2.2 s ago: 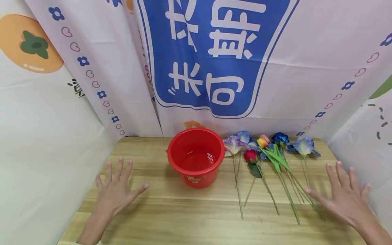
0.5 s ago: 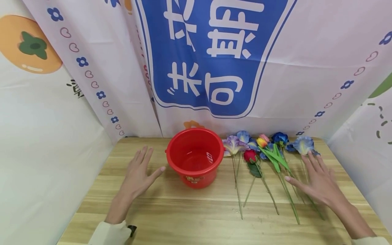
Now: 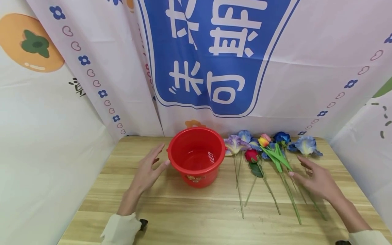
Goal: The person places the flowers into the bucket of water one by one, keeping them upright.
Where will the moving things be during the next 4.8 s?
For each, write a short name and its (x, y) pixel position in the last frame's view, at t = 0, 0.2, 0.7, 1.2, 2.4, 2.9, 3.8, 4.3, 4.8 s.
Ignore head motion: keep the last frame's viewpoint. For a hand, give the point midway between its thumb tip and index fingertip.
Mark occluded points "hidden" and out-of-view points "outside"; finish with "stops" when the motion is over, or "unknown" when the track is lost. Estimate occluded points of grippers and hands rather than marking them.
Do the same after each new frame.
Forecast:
yellow-orange tulip: (284, 162) (284, 162) (284, 162) (283, 161) (281, 145) (265, 133) (233, 114) (222, 106) (211, 102)
right hand: (287, 164) (288, 163) (284, 163) (282, 165) (277, 147) (260, 138) (229, 118) (218, 110) (206, 107)

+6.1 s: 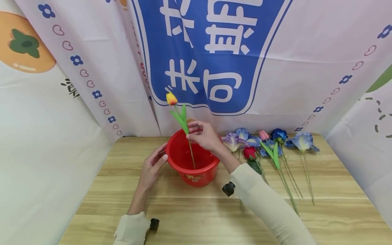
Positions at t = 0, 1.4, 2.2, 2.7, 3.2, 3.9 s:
yellow-orange tulip: (186, 129) (184, 139) stops
right hand: (181, 131) (185, 130) (230, 129) (253, 138) (270, 146) (273, 154)

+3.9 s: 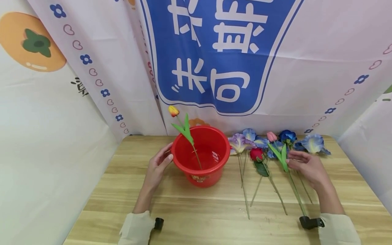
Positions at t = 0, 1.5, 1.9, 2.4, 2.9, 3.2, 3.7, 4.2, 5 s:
pink tulip: (285, 165) (285, 148) (282, 139) (270, 123) (255, 110) (246, 104) (231, 101) (215, 114) (201, 129)
right hand: (281, 156) (281, 143) (279, 135) (267, 119) (253, 105) (243, 101) (228, 99) (211, 112) (196, 128)

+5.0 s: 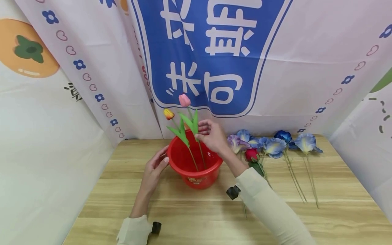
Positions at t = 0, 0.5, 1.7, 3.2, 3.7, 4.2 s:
right hand: (191, 130) (193, 128) (249, 133) unknown

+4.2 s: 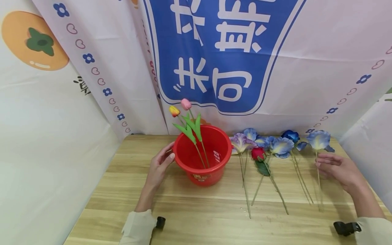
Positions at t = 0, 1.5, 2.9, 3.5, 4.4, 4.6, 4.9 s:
light blue iris: (317, 150) (287, 122) (234, 103) (215, 101) (208, 115) (207, 117) (207, 120)
right hand: (310, 160) (280, 133) (228, 115) (210, 110) (204, 123) (203, 125) (202, 128)

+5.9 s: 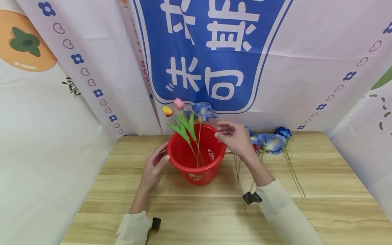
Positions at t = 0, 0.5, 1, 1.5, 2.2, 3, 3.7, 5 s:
purple iris: (236, 146) (236, 146) (236, 146) (236, 146) (234, 151) (235, 151) (241, 142) (243, 123)
right hand: (211, 129) (232, 133) (240, 140) (237, 145) (232, 153) (231, 159) (235, 150) (237, 131)

